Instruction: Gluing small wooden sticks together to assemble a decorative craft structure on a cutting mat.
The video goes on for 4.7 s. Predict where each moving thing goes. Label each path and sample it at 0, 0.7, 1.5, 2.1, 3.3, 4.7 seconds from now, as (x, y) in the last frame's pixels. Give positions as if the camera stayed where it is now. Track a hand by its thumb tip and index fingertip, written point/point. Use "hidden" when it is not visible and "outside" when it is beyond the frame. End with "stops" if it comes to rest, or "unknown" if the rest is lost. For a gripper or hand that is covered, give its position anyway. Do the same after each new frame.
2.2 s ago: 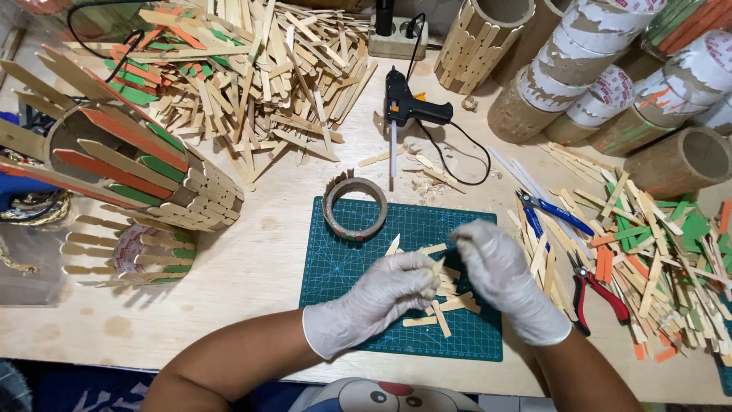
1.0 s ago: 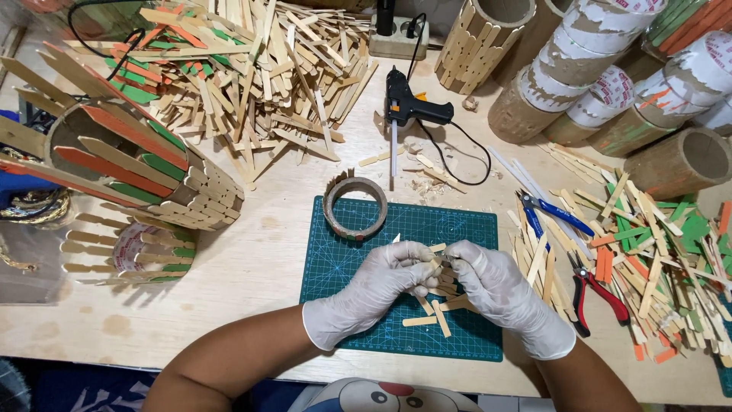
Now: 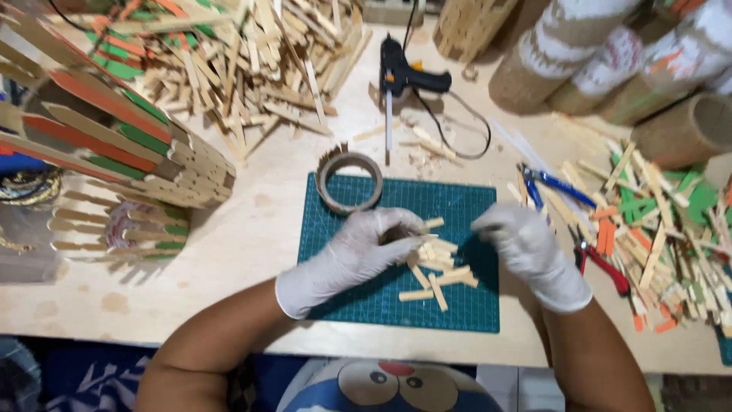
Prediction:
utility knife: (480, 233) (465, 229) (462, 261) (493, 214) (513, 213) (444, 213)
short pointed wooden stick: (421, 238) (390, 258) (392, 252) (392, 252) hidden hidden
short wooden stick: hidden hidden hidden hidden (467, 222) (434, 196)
small bunch of cut wooden sticks: (439, 265) (439, 265) (441, 254) (458, 245) (461, 257) (461, 257)
left hand: (417, 244)/(424, 228) (380, 251)/(393, 248) (375, 242)/(387, 242) (412, 300)/(424, 294) (461, 245)/(461, 221) (436, 205)/(410, 233)
right hand: (490, 226)/(473, 223) (456, 234)/(448, 218) (456, 258)/(434, 252) (481, 213)/(464, 199) (461, 222)/(465, 204) (456, 214)/(436, 194)

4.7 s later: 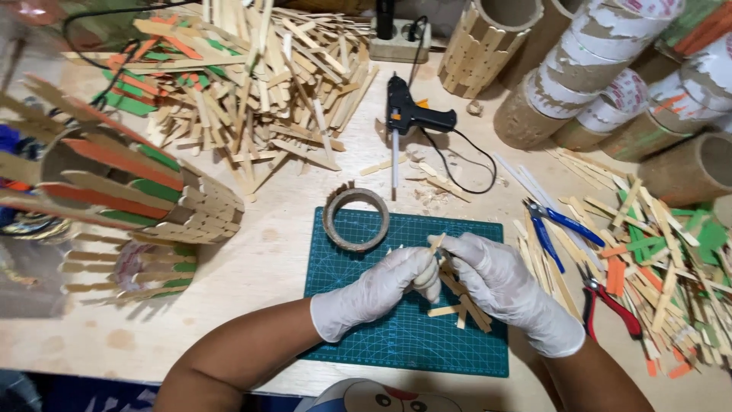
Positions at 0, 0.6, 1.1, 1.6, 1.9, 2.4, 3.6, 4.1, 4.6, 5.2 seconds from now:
utility knife: (446, 259) (443, 248) (445, 252) (445, 250) (465, 229) (450, 245) (439, 247) (444, 242) (437, 248) (437, 247)
left hand: (438, 253)/(411, 280) (429, 251)/(406, 279) (430, 256)/(410, 281) (431, 258)/(409, 286) (436, 263)/(419, 298) (429, 245)/(442, 253) (429, 251)/(427, 271) stops
right hand: (458, 260)/(438, 239) (452, 252)/(436, 231) (456, 254)/(434, 237) (456, 253)/(437, 236) (473, 237)/(455, 214) (461, 253)/(435, 229) (445, 252)/(429, 232) (450, 245)/(433, 224) (452, 253)/(433, 234) (450, 251)/(431, 232)

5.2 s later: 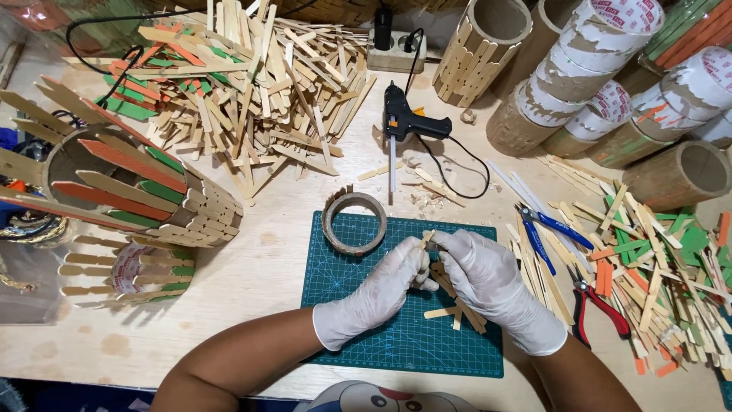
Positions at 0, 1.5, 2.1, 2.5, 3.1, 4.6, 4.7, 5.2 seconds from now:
short wooden stick: (427, 240) (423, 246) (424, 249) (425, 249) (428, 253) (428, 252) (428, 252) (432, 259)
left hand: (424, 250)/(426, 267) (417, 241)/(435, 265) (419, 246)/(426, 272) (422, 245)/(419, 276) (425, 249)/(417, 279) (422, 248)/(419, 278) (424, 249)/(417, 279) (424, 258)/(406, 284)

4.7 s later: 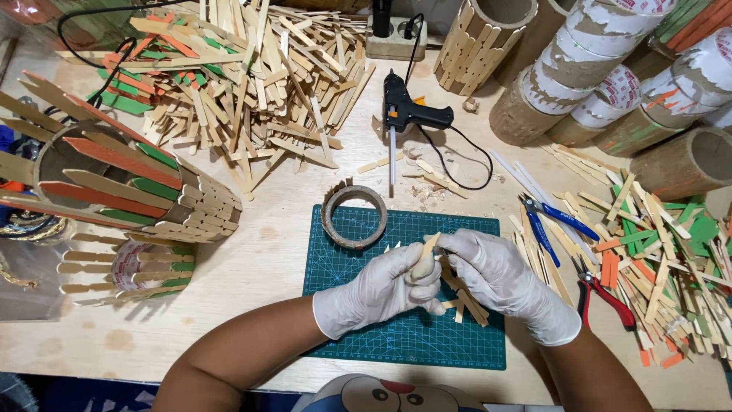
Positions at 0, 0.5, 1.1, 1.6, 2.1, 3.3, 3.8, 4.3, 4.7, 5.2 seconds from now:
utility knife: (443, 252) (447, 254) (455, 245) (447, 250) (444, 255) (446, 258) (447, 255) (448, 252) (477, 225) (446, 250)
short wooden stick: (429, 247) (433, 254) (432, 243) (435, 248) (433, 249) (437, 258) (438, 254) (441, 257) (415, 265) (433, 240)
left hand: (424, 244)/(417, 275) (425, 253)/(406, 279) (425, 244)/(428, 270) (432, 253)/(445, 259) (430, 252)/(443, 259) (439, 264)/(434, 278) (437, 262)/(429, 280) (437, 261)/(431, 276) (415, 264)/(412, 285) (429, 243)/(442, 249)
right hand: (456, 256)/(432, 238) (451, 255)/(431, 239) (472, 253)/(446, 234) (458, 252)/(431, 232) (457, 252)/(439, 245) (452, 256)/(444, 265) (454, 256)/(446, 263) (449, 257)/(443, 242) (474, 235)/(471, 224) (456, 254)/(445, 250)

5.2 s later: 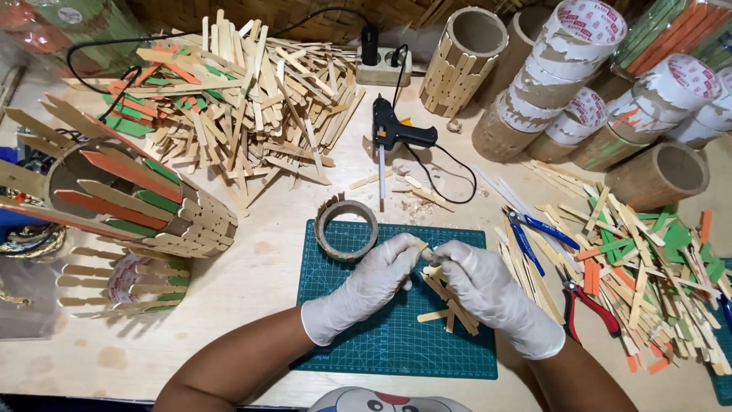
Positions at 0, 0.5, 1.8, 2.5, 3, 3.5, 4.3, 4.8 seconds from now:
utility knife: (432, 255) (434, 262) (436, 251) (437, 259) (437, 261) (453, 248) (437, 254) (429, 258)
left hand: (417, 250)/(429, 255) (425, 262)/(438, 267) (421, 250)/(422, 264) (421, 249)/(424, 253) (422, 253)/(424, 258) (420, 243)/(429, 248) (418, 244)/(419, 252) (417, 246)/(413, 255)
right hand: (442, 259)/(432, 256) (439, 260)/(428, 261) (440, 249)/(437, 259) (444, 266)/(430, 259) (445, 269)/(428, 260) (461, 256)/(444, 242) (440, 267)/(428, 236) (431, 271)/(427, 236)

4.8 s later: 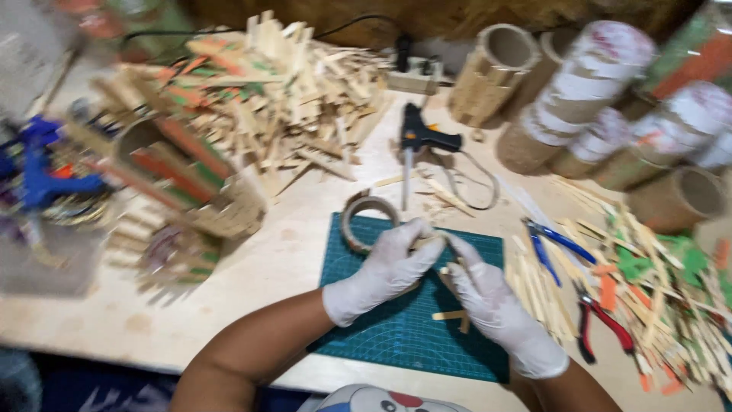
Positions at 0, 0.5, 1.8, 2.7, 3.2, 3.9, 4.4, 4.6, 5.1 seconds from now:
utility knife: (452, 252) hidden (486, 334) (486, 279) stops
blue-handled cutting pliers: (549, 245) (549, 245) (549, 245) (550, 232) (538, 222) (474, 242) stops
short wooden stick: (432, 238) (393, 268) (437, 306) (457, 219) (439, 197) (445, 215) stops
left hand: (439, 241)/(434, 250) (397, 275)/(400, 276) (436, 309)/(443, 316) (454, 223)/(454, 234) (444, 205)/(444, 214) (440, 219)/(446, 228) (441, 221)/(451, 217) (441, 218)/(443, 226) (441, 220)/(434, 229)

